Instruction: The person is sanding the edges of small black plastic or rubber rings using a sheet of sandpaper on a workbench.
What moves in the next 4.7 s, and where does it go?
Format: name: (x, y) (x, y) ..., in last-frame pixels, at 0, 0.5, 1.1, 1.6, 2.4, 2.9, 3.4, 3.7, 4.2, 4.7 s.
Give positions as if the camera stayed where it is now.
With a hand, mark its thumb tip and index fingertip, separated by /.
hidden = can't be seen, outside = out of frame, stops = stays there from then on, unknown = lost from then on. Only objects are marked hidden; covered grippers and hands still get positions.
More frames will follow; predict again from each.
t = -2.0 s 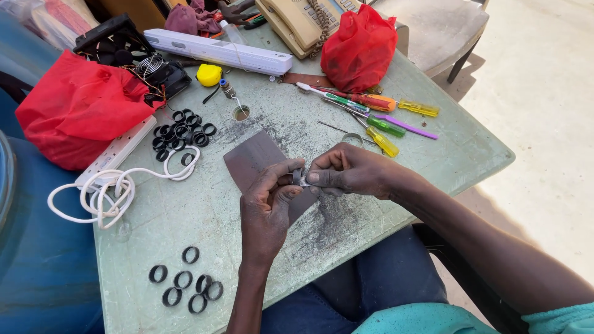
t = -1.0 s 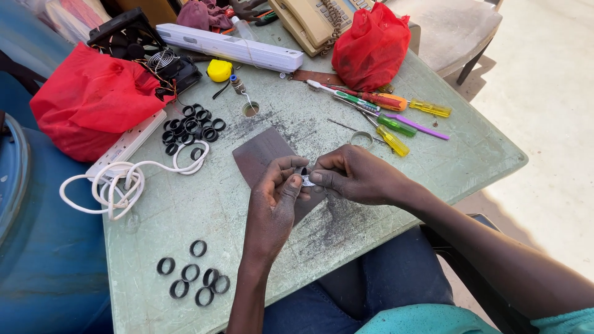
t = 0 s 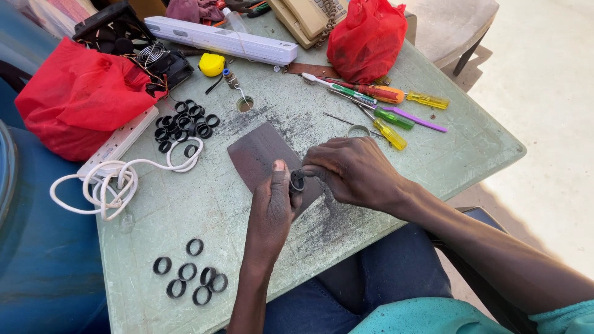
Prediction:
black plastic ring: (297, 181) (294, 167) (292, 166) (300, 169) (298, 186) (283, 192) (291, 191) (286, 190) (301, 194) (292, 173)
small metal blade: (309, 170) (308, 163) (302, 174) (307, 181) (305, 185) (308, 145) (311, 165) (319, 150) (315, 161) (307, 149)
left hand: (276, 166)/(307, 189) (268, 161)/(303, 171) (278, 162)/(286, 149) (285, 163)/(299, 158) (272, 165)/(297, 183) (254, 158)/(295, 195) (259, 156)/(306, 199) (254, 159)/(301, 197) (271, 166)/(306, 206) (322, 176)/(294, 169)
right hand: (302, 163)/(307, 176) (292, 183)/(284, 150) (305, 173)/(309, 194) (305, 181)/(315, 200) (302, 173)/(314, 191) (310, 148)/(306, 156) (288, 188)/(288, 185) (308, 160)/(314, 164) (291, 180)/(296, 184) (301, 163)/(309, 181)

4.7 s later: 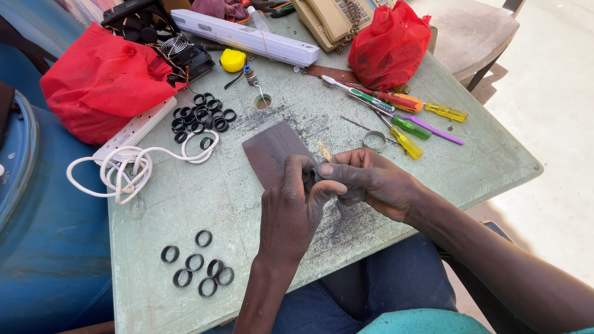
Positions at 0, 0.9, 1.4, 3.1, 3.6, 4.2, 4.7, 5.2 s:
black plastic ring: (311, 176) (322, 175) (325, 173) hidden hidden hidden (280, 217) (286, 230)
small metal blade: (327, 154) (331, 179) (335, 179) hidden hidden hidden (290, 224) (289, 217)
left hand: (341, 182)/(313, 173) (331, 177)/(328, 157) (331, 178)/(331, 160) unknown
right hand: (320, 167)/(326, 186) (331, 177)/(334, 195) (331, 175)/(335, 184) unknown

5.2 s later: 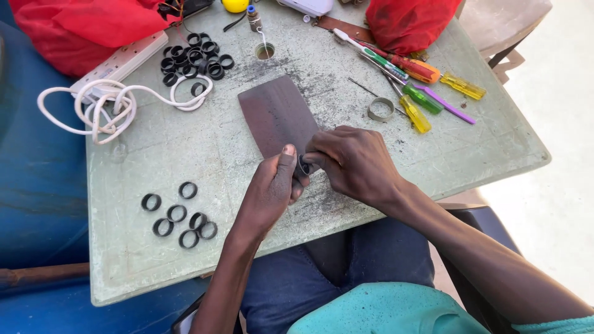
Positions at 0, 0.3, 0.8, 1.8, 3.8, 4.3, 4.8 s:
black plastic ring: (303, 165) (290, 157) (299, 162) (213, 198) (297, 150) (287, 145) (284, 145)
small metal blade: (309, 151) (310, 146) (309, 160) (269, 139) hidden hidden hidden
left hand: (286, 147)/(312, 171) (277, 147)/(294, 144) (291, 158)/(303, 151) (226, 199)/(227, 171) (285, 141)/(304, 147) (276, 135)/(294, 141) (276, 146)/(280, 136)
right hand: (305, 153)/(312, 160) (316, 145)/(319, 155) (312, 155)/(313, 163) (276, 155)/(274, 138) unknown

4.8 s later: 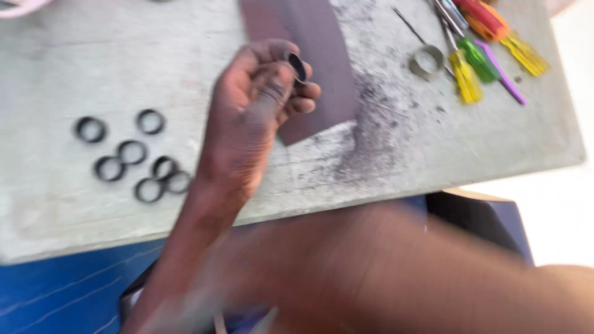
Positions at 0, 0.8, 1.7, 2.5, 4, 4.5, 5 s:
black plastic ring: (297, 68) (298, 96) (308, 111) outside hidden hidden hidden
small metal blade: hidden (310, 107) hidden (359, 81) hidden hidden (378, 95)
black plastic ring: (149, 122) (149, 122) (149, 122) (149, 122) (290, 86) (273, 91) (298, 124)
left hand: (287, 66)/(293, 54) (293, 98)/(303, 85) (297, 109)/(309, 101) outside (301, 97)/(289, 80) (290, 117)/(266, 58) (263, 80)/(252, 61)
right hand: (520, 193)/(462, 182) (313, 104)/(317, 127) (325, 82)/(331, 112) (367, 86)/(365, 90) (367, 80)/(358, 73) (280, 101)/(280, 89) (290, 131)/(290, 125)

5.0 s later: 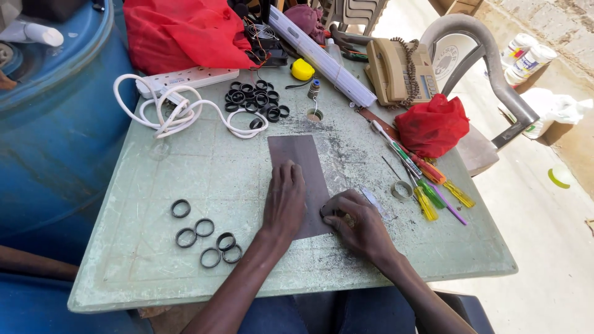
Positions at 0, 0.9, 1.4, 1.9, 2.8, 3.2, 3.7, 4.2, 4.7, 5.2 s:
black plastic ring: (328, 212) (328, 215) (311, 178) (312, 138) (319, 181) (315, 147) (324, 178) (331, 224) (330, 203) (325, 161)
left hand: (304, 184)/(298, 172) (294, 192)/(293, 169) (291, 189)/(291, 170) (296, 190)/(293, 169) (300, 187)/(295, 167) (304, 190)/(296, 171) (306, 191)/(300, 171) stops
right hand: (323, 216)/(323, 212) (325, 218)/(321, 217) (309, 185)/(307, 181) (305, 144)/(307, 148) (310, 184)/(318, 190) (305, 149)/(313, 155) (316, 180)/(322, 189) (324, 226)/(331, 233) (325, 203)/(326, 212) (327, 171)/(324, 175)

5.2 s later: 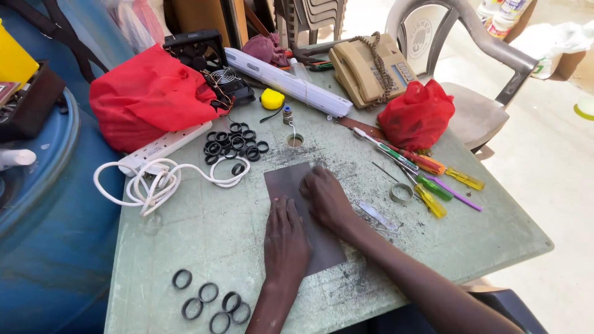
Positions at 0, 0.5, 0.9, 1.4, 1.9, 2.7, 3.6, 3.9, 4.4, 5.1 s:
black plastic ring: (305, 187) (300, 167) (321, 217) (335, 256) (321, 236) (316, 200) (314, 197) (316, 201) (336, 254) (319, 200)
right hand: (314, 193)/(312, 199) (306, 171)/(304, 175) (322, 219)/(324, 225) (331, 254)/(335, 258) (316, 236)/(327, 239) (309, 206)/(319, 206) (314, 202)/(319, 210) (314, 206)/(321, 211) (339, 252)/(338, 256) (320, 202)/(325, 208)

